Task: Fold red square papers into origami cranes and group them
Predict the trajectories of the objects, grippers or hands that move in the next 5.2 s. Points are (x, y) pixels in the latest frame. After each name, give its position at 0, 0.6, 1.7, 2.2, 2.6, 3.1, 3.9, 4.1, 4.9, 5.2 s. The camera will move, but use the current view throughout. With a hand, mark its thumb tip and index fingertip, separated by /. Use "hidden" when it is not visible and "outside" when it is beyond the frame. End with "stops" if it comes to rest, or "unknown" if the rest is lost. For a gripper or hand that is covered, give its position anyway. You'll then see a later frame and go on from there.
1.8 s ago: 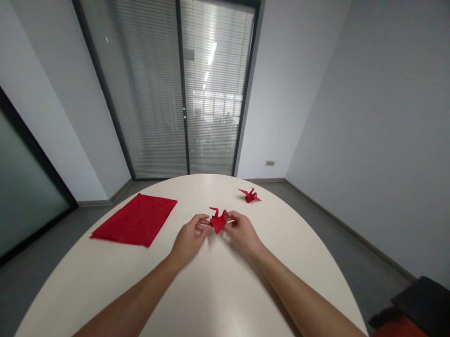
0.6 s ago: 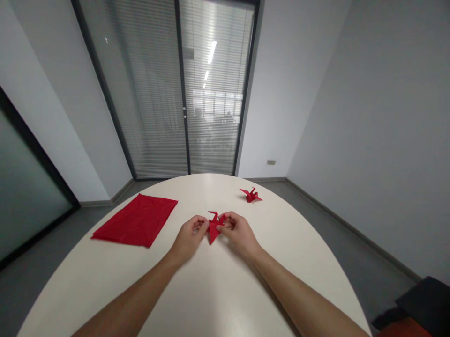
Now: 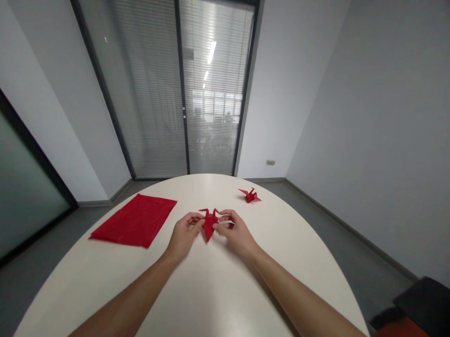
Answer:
red origami crane: (210, 226) (210, 226) (213, 222) (214, 222) (253, 200) (257, 204) stops
right hand: (214, 227)/(219, 215) (216, 226)/(216, 222) (219, 226)/(223, 222) (216, 227)/(221, 228) (253, 204)/(255, 210) (259, 210)/(259, 214) stops

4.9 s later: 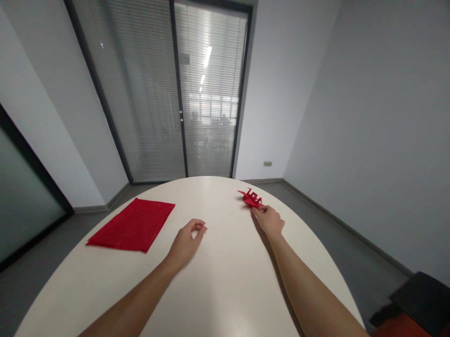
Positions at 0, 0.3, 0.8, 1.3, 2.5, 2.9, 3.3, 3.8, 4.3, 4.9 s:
red square paper sheet: (134, 224) (134, 224) (134, 224) (131, 221) (206, 243) stops
left hand: (206, 227)/(204, 225) (206, 227)/(205, 226) (184, 230)/(179, 218) (173, 226)/(162, 217) (210, 264)/(212, 238) (208, 272)/(211, 243) (200, 248)/(201, 229) (206, 250)/(207, 231) (191, 236)/(195, 222) (194, 239)/(194, 225)
right hand: (254, 209)/(258, 212) (257, 211)/(259, 213) (238, 218)/(240, 225) (229, 220)/(232, 226) (198, 239)/(197, 225) (198, 239)/(201, 225) (209, 229)/(214, 216) (211, 233)/(214, 217) (202, 252)/(204, 225) (202, 252)/(207, 223)

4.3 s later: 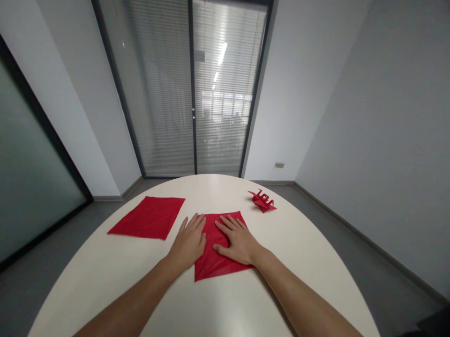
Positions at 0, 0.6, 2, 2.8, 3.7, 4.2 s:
red square paper sheet: (221, 242) (220, 242) (221, 242) (215, 233) (218, 223) (215, 223)
left hand: (203, 233)/(207, 219) (206, 235)/(206, 222) (208, 233)/(212, 224) (203, 229)/(205, 218) (214, 244)/(216, 229) (214, 244)/(213, 227)

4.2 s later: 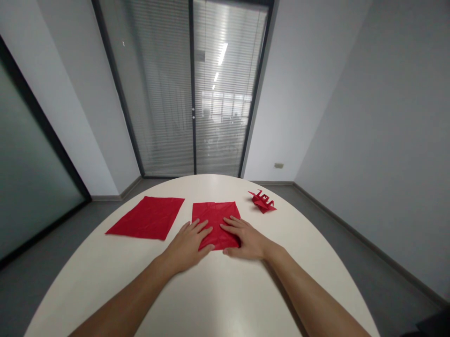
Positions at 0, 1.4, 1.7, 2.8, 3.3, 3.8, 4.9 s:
red square paper sheet: (216, 224) (214, 219) (215, 221) (217, 221) (218, 228) (217, 234) (216, 234)
left hand: (215, 245)/(214, 228) (200, 224)/(199, 226) (199, 222)/(198, 224) (196, 222)/(190, 205) (208, 234)/(213, 220) (212, 241)/(217, 226) (205, 237)/(209, 222)
right hand: (224, 255)/(222, 225) (233, 229)/(234, 237) (234, 220)/(241, 234) (236, 217)/(237, 207) (234, 221)/(236, 206) (215, 240)/(216, 223) (219, 239)/(224, 218)

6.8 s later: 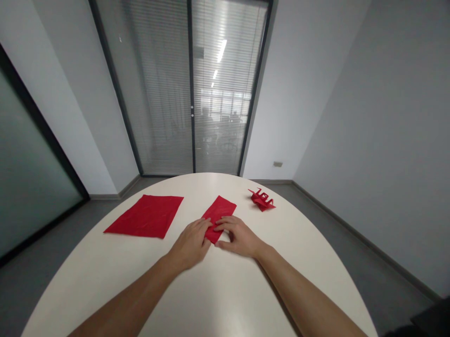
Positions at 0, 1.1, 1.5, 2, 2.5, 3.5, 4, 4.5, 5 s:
left hand: (205, 237)/(214, 225) (210, 233)/(214, 232) (211, 231)/(218, 227) (209, 225)/(211, 226) (205, 227)/(207, 213) (214, 230)/(218, 225) (211, 223)/(216, 225) (207, 217)/(209, 214) (203, 218)/(206, 213)
right hand: (216, 245)/(213, 231) (217, 237)/(217, 232) (219, 231)/(217, 229) (226, 225)/(221, 218) (227, 227)/(218, 224) (223, 230)/(216, 228) (224, 225)/(219, 223) (233, 213)/(237, 205) (234, 213)/(237, 202)

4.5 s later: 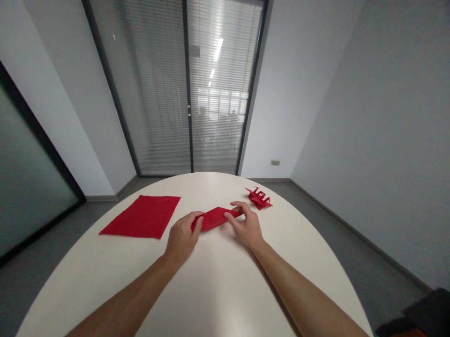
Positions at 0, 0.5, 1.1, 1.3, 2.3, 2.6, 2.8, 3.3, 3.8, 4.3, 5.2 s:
red square paper sheet: (214, 218) (215, 224) (212, 230) (215, 225) (216, 226) (217, 227) (218, 226) (216, 227) (215, 229) (215, 228) (211, 230)
left hand: (200, 217)/(203, 215) (197, 218)/(200, 214) (200, 221)/(205, 215) (203, 224)/(209, 218) (211, 233)/(211, 236) (210, 235)/(214, 225) (211, 235)/(215, 224) (209, 232)/(209, 215) (209, 232)/(212, 219) (208, 231)/(213, 222) (211, 236)/(211, 218)
right hand: (226, 213)/(230, 205) (228, 213)/(231, 202) (217, 227)/(211, 224) (219, 228)/(214, 220) (221, 229)/(225, 210) (222, 229)/(224, 209) (227, 223)/(224, 206) (229, 222)/(224, 203) (229, 229)/(215, 225) (225, 234)/(211, 228) (217, 249)/(210, 222)

